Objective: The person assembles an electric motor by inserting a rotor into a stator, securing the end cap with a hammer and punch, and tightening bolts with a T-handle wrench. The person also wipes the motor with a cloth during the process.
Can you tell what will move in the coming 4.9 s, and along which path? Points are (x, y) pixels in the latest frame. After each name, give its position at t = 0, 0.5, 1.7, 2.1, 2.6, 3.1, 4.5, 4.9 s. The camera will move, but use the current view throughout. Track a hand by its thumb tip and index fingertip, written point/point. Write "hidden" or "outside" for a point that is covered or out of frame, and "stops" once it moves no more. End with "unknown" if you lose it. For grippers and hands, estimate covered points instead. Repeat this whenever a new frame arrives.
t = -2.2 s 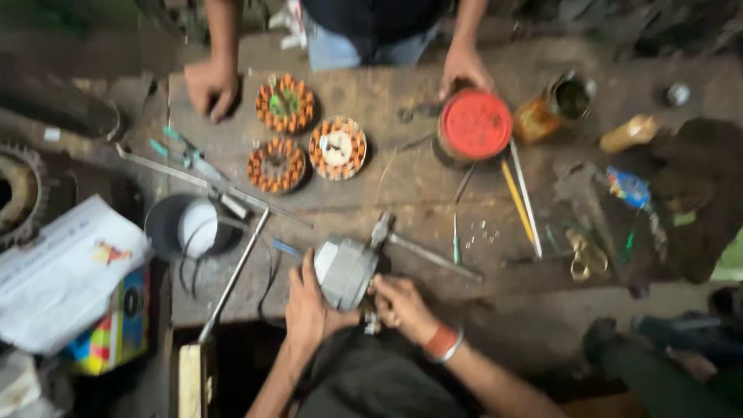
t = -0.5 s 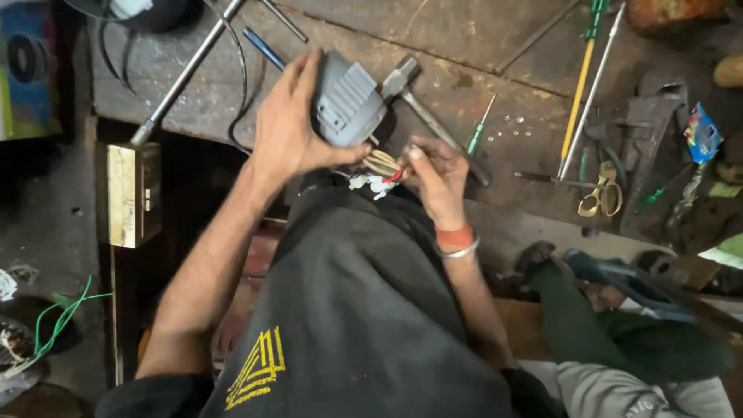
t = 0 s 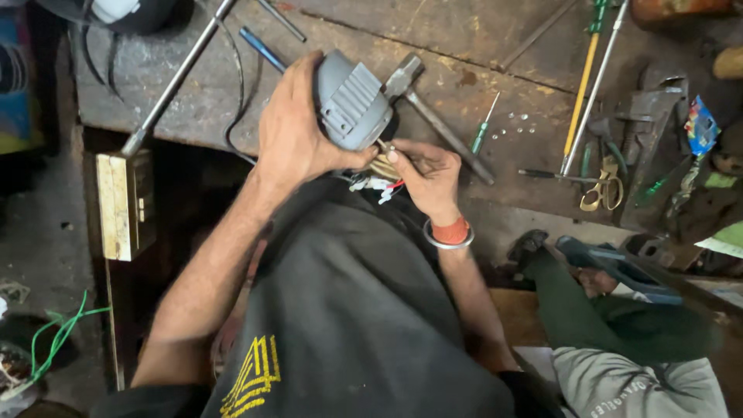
grey ribbed electric motor: (351, 102) (350, 98) (356, 107) (359, 102) (369, 108) (370, 104) (338, 103) (342, 116)
left hand: (367, 151)/(316, 50) (369, 147)/(318, 47) (372, 150)/(326, 50) (375, 151)/(327, 49) (376, 160)/(335, 44) (377, 156)/(342, 42) (353, 165)/(272, 95) (348, 175)/(275, 100)
right hand: (392, 151)/(393, 138) (390, 151)/(389, 141) (406, 123)/(427, 96) (416, 124)/(435, 105) (399, 133)/(397, 148) (398, 136)/(400, 137) (372, 207)/(373, 200) (360, 184)/(361, 175)

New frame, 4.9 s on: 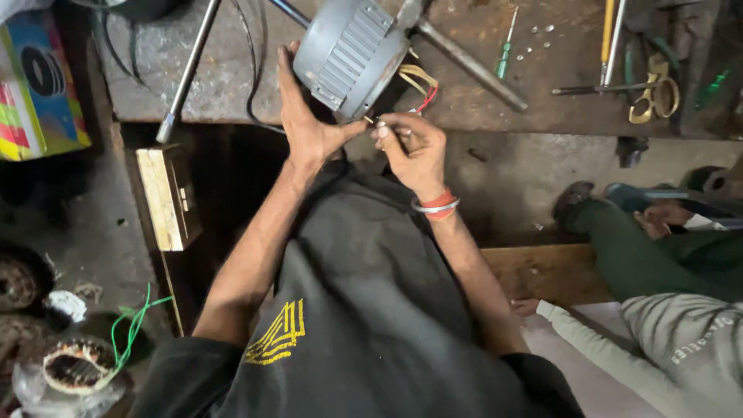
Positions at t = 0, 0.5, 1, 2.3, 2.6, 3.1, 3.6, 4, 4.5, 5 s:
grey ribbed electric motor: (351, 56) (353, 58) (356, 59) (360, 60) (361, 49) (360, 46) (365, 47) (384, 49) (383, 40) (383, 46)
long thin steel T-handle wrench: (615, 29) (615, 29) (615, 29) (615, 29) (615, 29) (615, 29) (615, 29) (635, 38) (650, 35) (477, 165)
left hand: (369, 122)/(279, 48) (368, 124)/(292, 52) (368, 125)/(291, 52) (362, 113)/(296, 57) (369, 116)/(297, 50) (374, 113)/(298, 45) (373, 108)/(296, 36) (389, 130)/(300, 11) (420, 89)/outside (409, 108)/outside
right hand: (379, 126)/(379, 117) (375, 132)/(375, 120) (374, 123)/(386, 107) (354, 122)/(399, 97) (371, 116)/(386, 110) (388, 107)/(387, 112) (371, 109)/(368, 120) (616, 80)/(630, 70) (709, 105)/(659, 85) (527, 212)/(532, 202)

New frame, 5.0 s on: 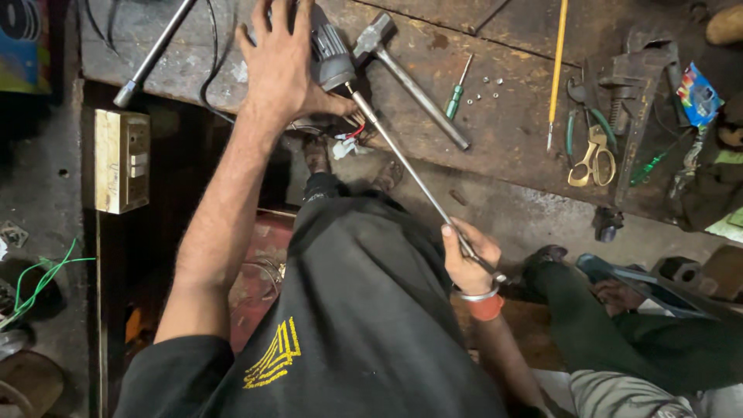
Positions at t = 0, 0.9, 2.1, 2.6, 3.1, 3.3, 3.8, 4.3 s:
grey ribbed electric motor: (322, 51) (326, 46) (328, 43) (326, 43) (327, 48) (315, 77) (300, 69) (306, 69)
long thin steel T-handle wrench: (420, 183) (403, 157) (408, 152) (413, 154) (408, 152) (410, 162) (426, 172) (388, 211)
left hand: (345, 113)/outside (346, 112)/outside (353, 104)/outside (353, 101)/outside (349, 104)/outside (284, 28)/(269, 1) (260, 0)/(251, 11) (261, 6)/(252, 17)
right hand: (447, 227)/(453, 219) (440, 211)/(450, 201) (483, 210)/(468, 202) (458, 226)/(504, 211) (482, 207)/(451, 224) (476, 213)/(454, 215) (466, 225)/(467, 219) (425, 247)/(434, 241)

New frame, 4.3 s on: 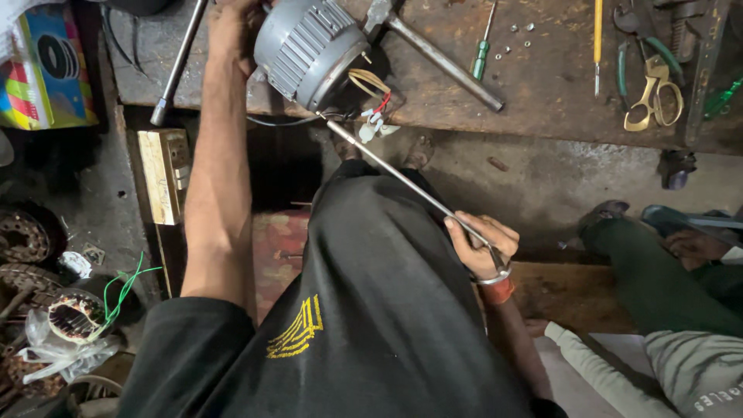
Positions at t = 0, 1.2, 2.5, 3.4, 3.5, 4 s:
grey ribbed electric motor: (311, 51) (316, 40) (309, 32) (296, 31) stops
long thin steel T-handle wrench: (411, 186) (408, 170) (408, 162) (396, 159) (396, 163) (393, 157)
left hand: outside/(251, 7) (287, 16)/outside (281, 14)/outside outside outside outside
right hand: (451, 216)/(460, 209) (456, 244)/(524, 216) (479, 204)/(482, 193) (465, 222)/(483, 200) (457, 218)/(473, 205) (458, 211)/(452, 192)

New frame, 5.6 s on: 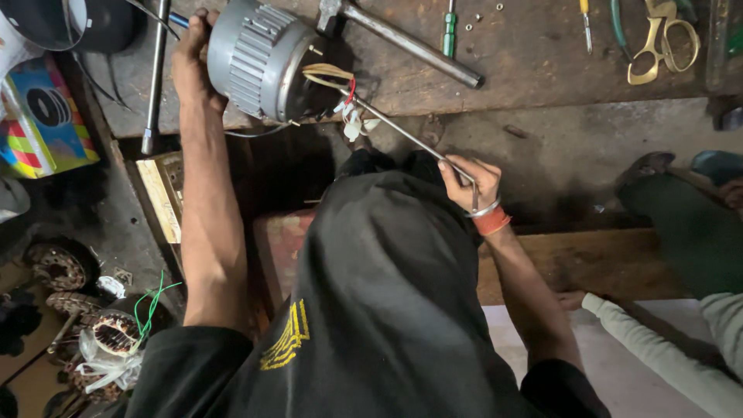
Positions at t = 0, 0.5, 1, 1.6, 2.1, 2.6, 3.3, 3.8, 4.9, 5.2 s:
grey ribbed electric motor: (262, 60) (265, 59) (268, 56) (274, 67) (275, 63) (266, 58) (266, 44) (265, 57) (274, 47) (267, 50)
left hand: (188, 14)/(210, 14) (205, 36)/(227, 29) (221, 41)/(228, 22) (220, 41)/(227, 19) (224, 38)/(226, 16) (213, 38)/(220, 14) (213, 24)/(224, 3) (213, 34)/(220, 7) outside outside
right hand: (444, 163)/(449, 157) (448, 150)/(450, 144) (458, 176)/(503, 153) (452, 183)/(474, 158) (477, 156)/(469, 153) (442, 169)/(447, 155) (433, 173)/(434, 159) (436, 167)/(434, 152) (441, 169)/(440, 159) (436, 173)/(438, 159)

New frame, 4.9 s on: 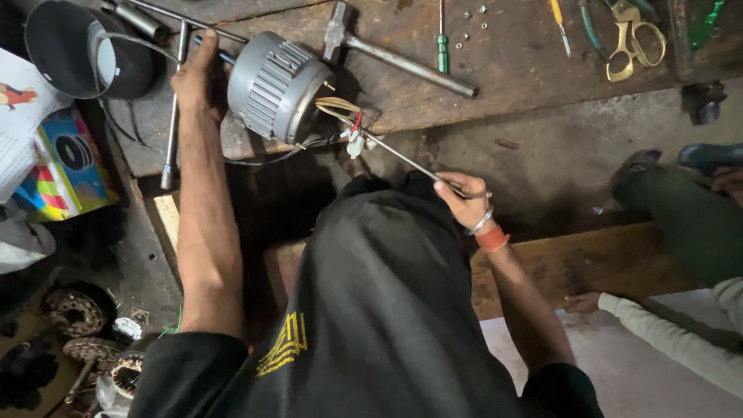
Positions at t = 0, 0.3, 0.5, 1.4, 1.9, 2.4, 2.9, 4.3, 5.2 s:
grey ribbed electric motor: (279, 88) (274, 90) (270, 94) (280, 94) (295, 88) (294, 88) (292, 91) (299, 83) (295, 85)
long thin steel T-handle wrench: (402, 157) (401, 159) (395, 160) (391, 144) (403, 145) (405, 148) (401, 148) (428, 133) (420, 120)
left hand: (207, 37)/(216, 50) (194, 45)/(207, 43) (197, 42)/(205, 55) (231, 64)/(229, 50) (258, 65)/(242, 51) (258, 61)/(241, 55) (259, 67)/(243, 55) (343, 105)/(262, 45) (327, 97)/(265, 61)
right hand: (438, 183)/(436, 174) (434, 185)/(435, 172) (434, 187)/(430, 172) (443, 174)/(441, 163) (450, 173)/(453, 169) (455, 179)/(455, 178) (452, 178)/(450, 166) (477, 168)/(482, 162) (488, 154)/(479, 162)

